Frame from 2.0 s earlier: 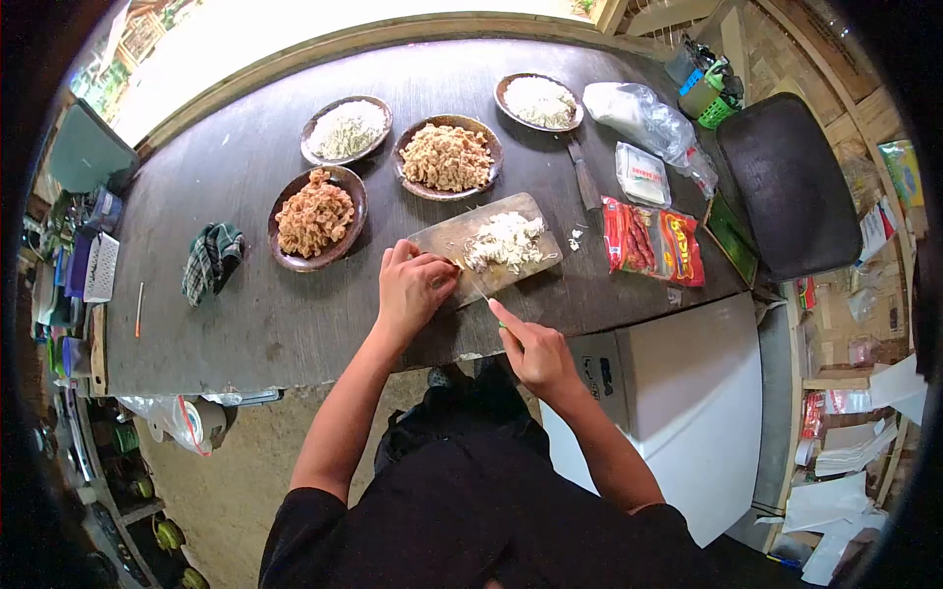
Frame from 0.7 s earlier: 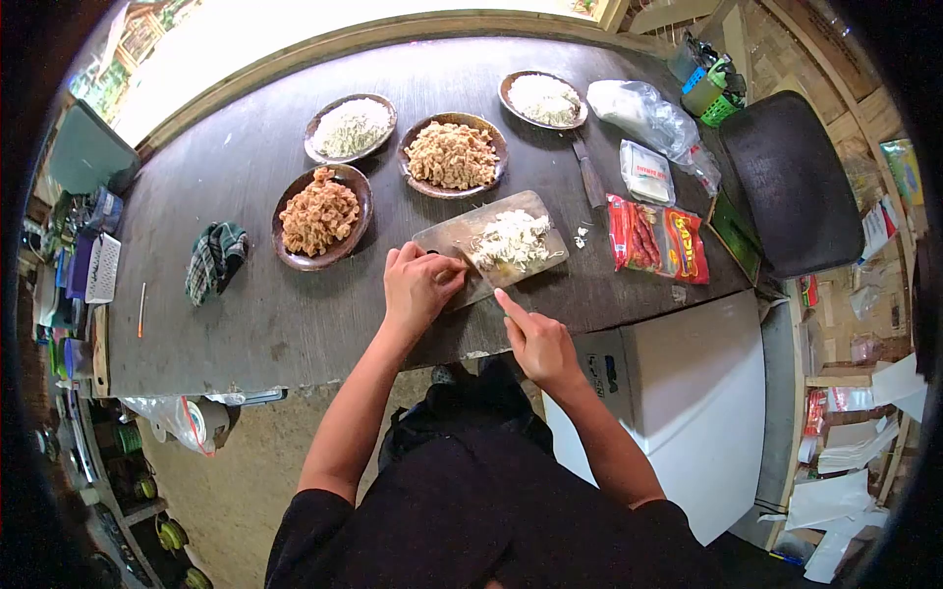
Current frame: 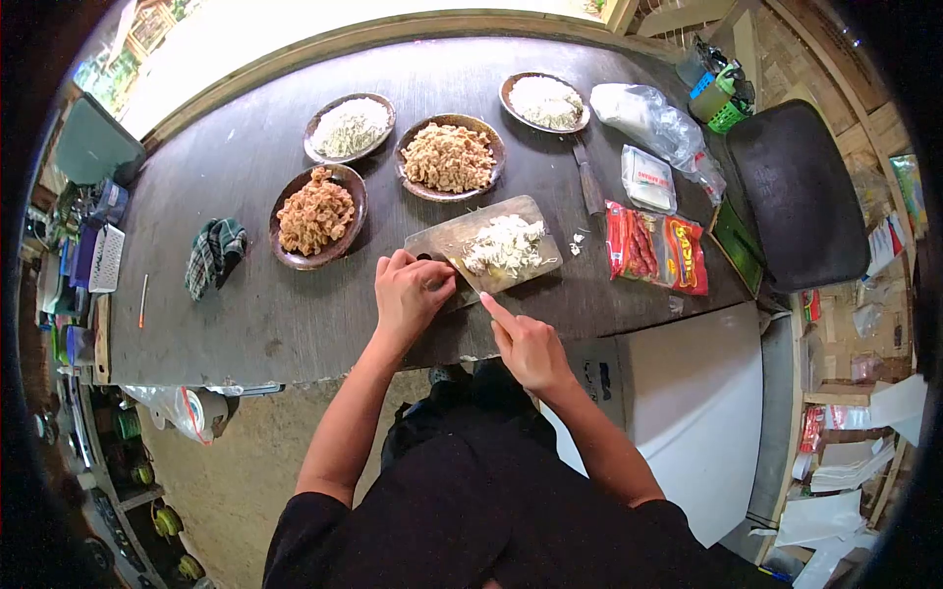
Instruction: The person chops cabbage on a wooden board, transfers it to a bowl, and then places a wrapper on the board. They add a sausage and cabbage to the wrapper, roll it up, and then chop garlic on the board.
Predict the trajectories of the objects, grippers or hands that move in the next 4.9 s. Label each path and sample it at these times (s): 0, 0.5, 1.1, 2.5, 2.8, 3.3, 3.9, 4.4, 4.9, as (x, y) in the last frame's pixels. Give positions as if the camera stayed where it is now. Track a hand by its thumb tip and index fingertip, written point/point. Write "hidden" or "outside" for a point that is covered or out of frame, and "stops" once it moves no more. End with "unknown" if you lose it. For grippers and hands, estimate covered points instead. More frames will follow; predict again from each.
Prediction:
small kitchen knife: (476, 287) (484, 296) (496, 295) (481, 288) (494, 299) (479, 288) stops
right hand: (496, 327)/(484, 292) (509, 335)/(495, 298) (519, 330)/(508, 295) (508, 324)/(492, 292) (519, 333)/(505, 298) (505, 324)/(489, 292) stops

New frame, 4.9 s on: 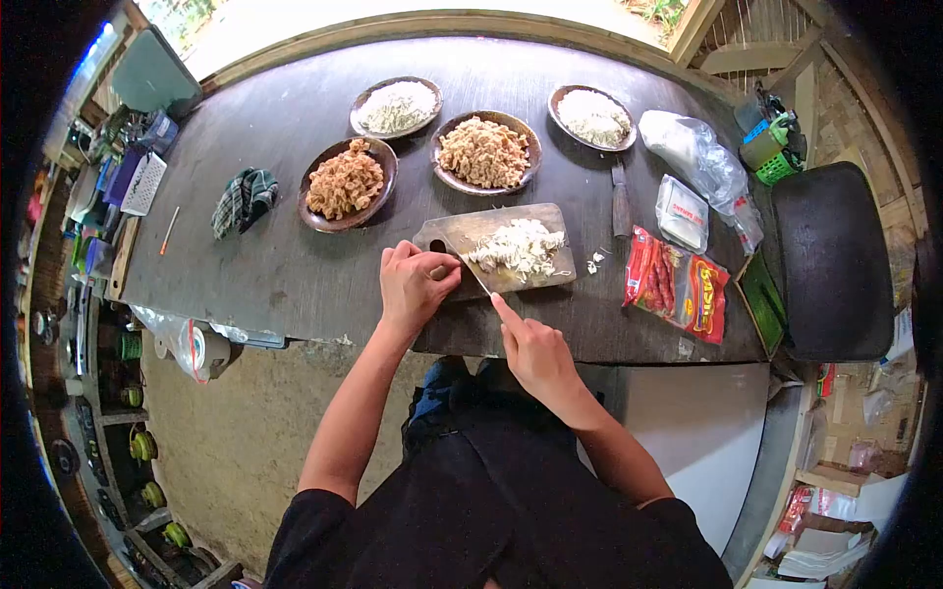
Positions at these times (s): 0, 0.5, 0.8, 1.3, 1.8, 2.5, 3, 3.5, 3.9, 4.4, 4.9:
small kitchen knife: (486, 289) (481, 287) (492, 286) (478, 282) (485, 294) (484, 294) (481, 285) (479, 292) (487, 290) (476, 285) (526, 273)
right hand: (505, 331)/(495, 292) (502, 331)/(494, 294) (507, 327)/(499, 290) (500, 324)/(489, 288) (502, 336)/(495, 297) (503, 334)/(494, 295) (504, 328)/(492, 290) (497, 336)/(489, 295) (505, 333)/(496, 293) (499, 330)/(488, 292) (534, 313)/(535, 273)

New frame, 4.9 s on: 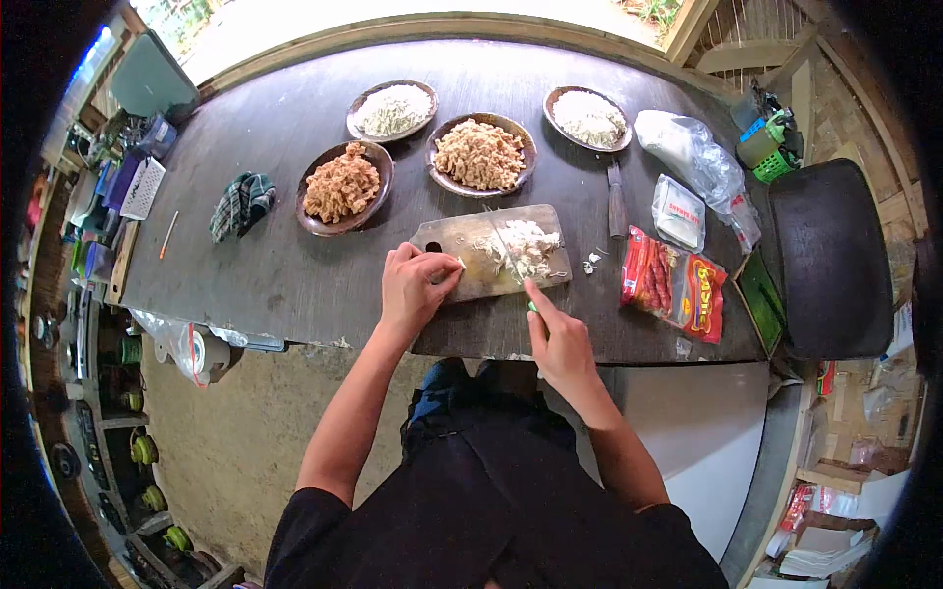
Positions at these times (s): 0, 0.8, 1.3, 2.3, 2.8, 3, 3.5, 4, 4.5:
small kitchen knife: (522, 274) (489, 290) (496, 294) (488, 286) stops
right hand: (530, 314)/(530, 274) (508, 335)/(500, 295) (512, 335)/(505, 297) (506, 327)/(499, 289) (509, 333)/(501, 293) (506, 328)/(497, 289) (510, 331)/(502, 293) (507, 323)/(498, 284) (506, 326)/(496, 287)

